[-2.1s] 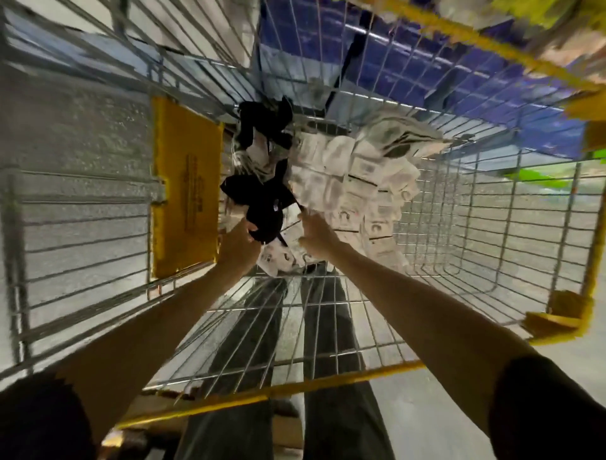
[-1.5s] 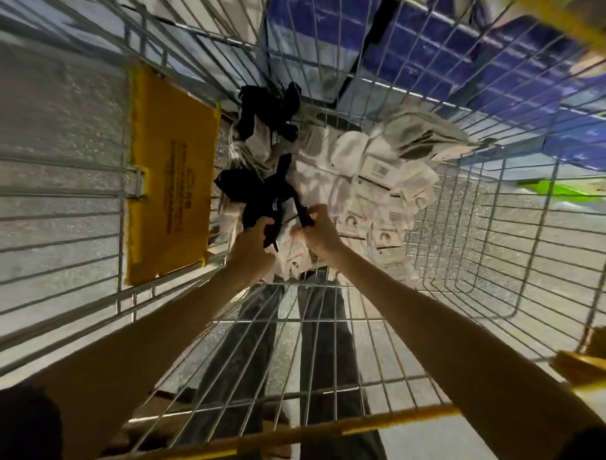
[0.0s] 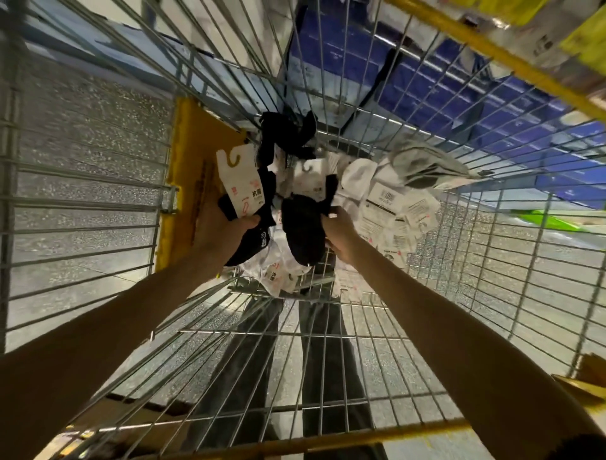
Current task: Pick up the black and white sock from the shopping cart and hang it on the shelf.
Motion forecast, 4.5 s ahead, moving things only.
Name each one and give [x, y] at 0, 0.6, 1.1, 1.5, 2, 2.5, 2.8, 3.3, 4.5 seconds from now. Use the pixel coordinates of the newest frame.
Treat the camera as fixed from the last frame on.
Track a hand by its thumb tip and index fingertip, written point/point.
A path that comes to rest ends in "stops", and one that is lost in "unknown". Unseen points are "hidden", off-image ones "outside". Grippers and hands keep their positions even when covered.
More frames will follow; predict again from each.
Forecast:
black sock pair with white tag: [246, 213] [280, 196] [295, 192] [303, 189] [278, 183] outside hidden hidden hidden
black sock pair with white tag: [306, 216] [334, 205] [327, 224] [308, 230] [287, 233] [282, 85] hidden hidden hidden
white sock pair with tag: [352, 213] [352, 213] [352, 213] [352, 213] [342, 211] [413, 181] hidden hidden hidden
left hand: [259, 217]/[239, 190] [289, 195]/[279, 175] [323, 214]/[317, 178] [312, 228]/[301, 203] [293, 224]/[279, 199] [340, 73]/outside unknown
right hand: [313, 215]/[316, 214] [339, 222]/[342, 200] [328, 241]/[319, 210] [364, 244]/[393, 224] [350, 224]/[348, 228] [453, 179]/[431, 173] unknown

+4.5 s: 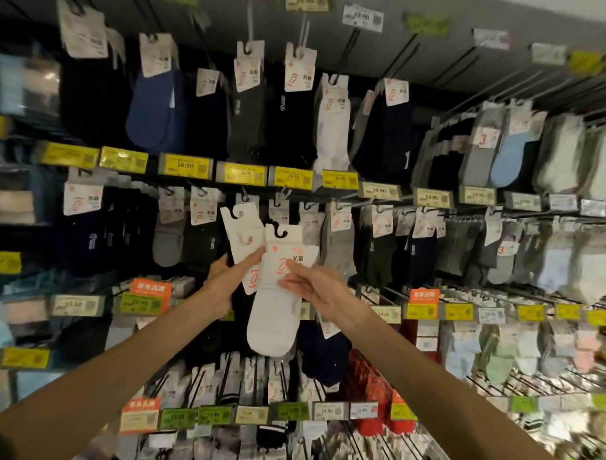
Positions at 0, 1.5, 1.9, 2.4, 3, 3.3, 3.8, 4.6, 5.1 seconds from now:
black sock pair with white tag: [243, 270] [286, 243] [280, 239] [281, 238] [276, 234] [275, 236] [268, 242] [261, 246] [253, 264]
black sock pair with white tag: [245, 313] [288, 288] [282, 288] [281, 290] [280, 288] [282, 288] [279, 297] [268, 287] [293, 252]
white sock pair with tag: [277, 292] [340, 230] [341, 227] [344, 228] [336, 227] [336, 215] [338, 209] stops
left hand: [264, 252]/[257, 250] [300, 244]/[287, 242] [293, 241]/[281, 238] [295, 241]/[283, 238] [289, 242]/[281, 239] [287, 246]/[282, 240] [284, 251]/[278, 250] [255, 230]/[265, 243] [246, 238]/[253, 244]
right hand: [284, 266]/[285, 273] [341, 211]/[345, 225] [342, 208]/[345, 221] [343, 214]/[339, 224] [332, 212]/[333, 221] [321, 232]/[319, 236] [273, 269]/[286, 253] [269, 265]/[283, 256] [297, 225]/[301, 221]

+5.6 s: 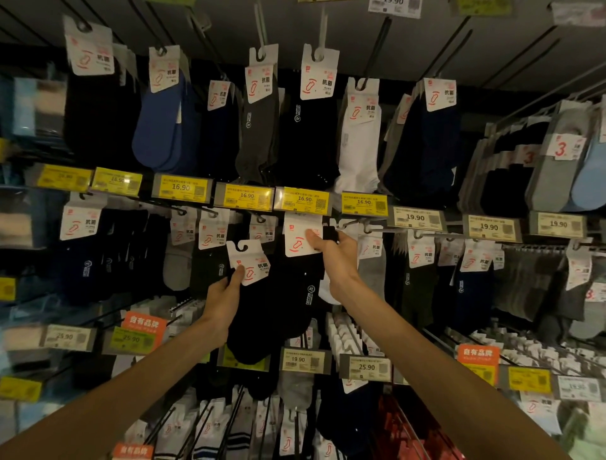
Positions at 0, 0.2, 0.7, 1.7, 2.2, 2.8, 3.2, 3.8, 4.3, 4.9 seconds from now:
black sock pair with white tag: [252, 304] [248, 305] [243, 298] [295, 288] [298, 274] [296, 275] [294, 271] [294, 274] [299, 274] [294, 269]
left hand: [243, 269]/[253, 276] [238, 273]/[247, 280] [230, 263]/[240, 274] [289, 252]/[298, 247] [290, 231]/[287, 212] [289, 233]/[283, 210] [288, 231]/[282, 209] [294, 237]/[286, 212] [297, 244]/[286, 215] [294, 245]/[283, 222]
right hand: [309, 234]/[312, 231] [308, 239]/[311, 237] [308, 238]/[311, 239] [314, 237]/[314, 233] [314, 217]/[312, 209] [314, 215]/[311, 205] [304, 216]/[312, 202] [304, 215]/[310, 203] [308, 218]/[308, 208] [301, 250]/[302, 226]

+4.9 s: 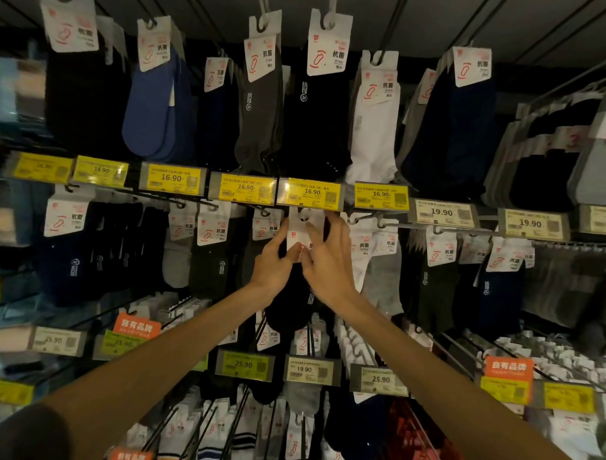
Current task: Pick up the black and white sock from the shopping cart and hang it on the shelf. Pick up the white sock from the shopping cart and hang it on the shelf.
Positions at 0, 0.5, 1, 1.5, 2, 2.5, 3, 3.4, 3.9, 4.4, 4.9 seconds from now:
left hand: [299, 243]/[288, 217] [282, 264]/[285, 243] [277, 266]/[292, 258] [289, 396]/[308, 394] outside outside outside outside outside outside outside
right hand: [308, 248]/[309, 221] [298, 261]/[300, 237] [299, 278]/[298, 266] [312, 414]/[305, 405] outside outside outside outside outside outside outside

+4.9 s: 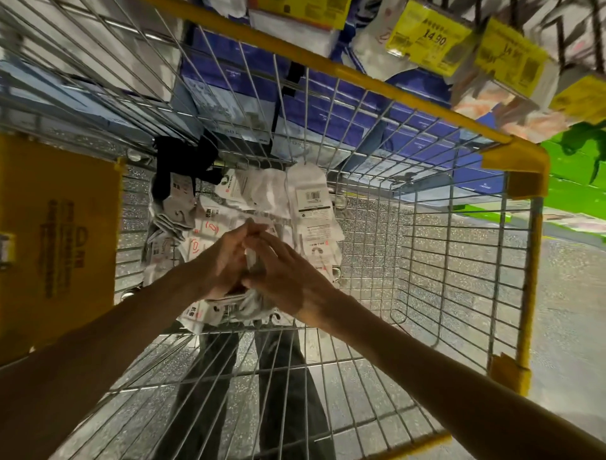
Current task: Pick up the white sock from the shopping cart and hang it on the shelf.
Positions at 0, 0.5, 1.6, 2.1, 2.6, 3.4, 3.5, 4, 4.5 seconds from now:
gray sock bundle: [252, 285] [242, 262] [202, 223] [221, 247] [227, 233] [170, 192] [127, 171] hidden hidden
white sock pair with tag: [311, 201] [311, 201] [231, 264] [233, 283] [232, 277] [195, 235] [180, 216] hidden hidden
white sock pair with tag: hidden hidden [297, 210] [297, 210] [297, 210] [270, 239] [249, 240] hidden hidden
left hand: [265, 232]/[276, 237] [244, 249]/[249, 241] [239, 229]/[235, 232] [252, 287]/[249, 235] [247, 277]/[223, 232] [212, 233]/[192, 201] [195, 209]/[166, 172] unknown
right hand: [244, 285]/[236, 253] [302, 251]/[333, 210] [235, 251]/[244, 254] [253, 241]/[259, 250] [290, 281]/[331, 234] [301, 227]/[304, 231] [283, 232]/[295, 230] unknown

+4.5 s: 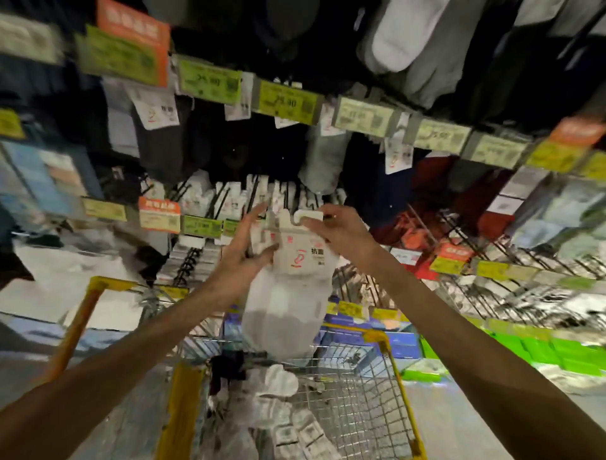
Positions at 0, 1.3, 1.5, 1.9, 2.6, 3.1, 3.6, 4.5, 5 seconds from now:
gray sock bundle: [258, 280] [367, 35] [415, 9] outside [339, 18] [339, 11] [344, 7] [405, 25] outside
white sock pair with tag: [267, 294] [369, 71] [406, 51] [421, 19] [366, 32] [366, 25] [370, 21] [424, 44] outside
white sock pair with tag: [299, 285] [451, 48] [494, 24] outside outside outside outside outside hidden
left hand: [277, 249]/[271, 207] outside outside outside outside outside outside outside outside
right hand: [309, 226]/[312, 217] outside outside outside outside outside outside outside outside

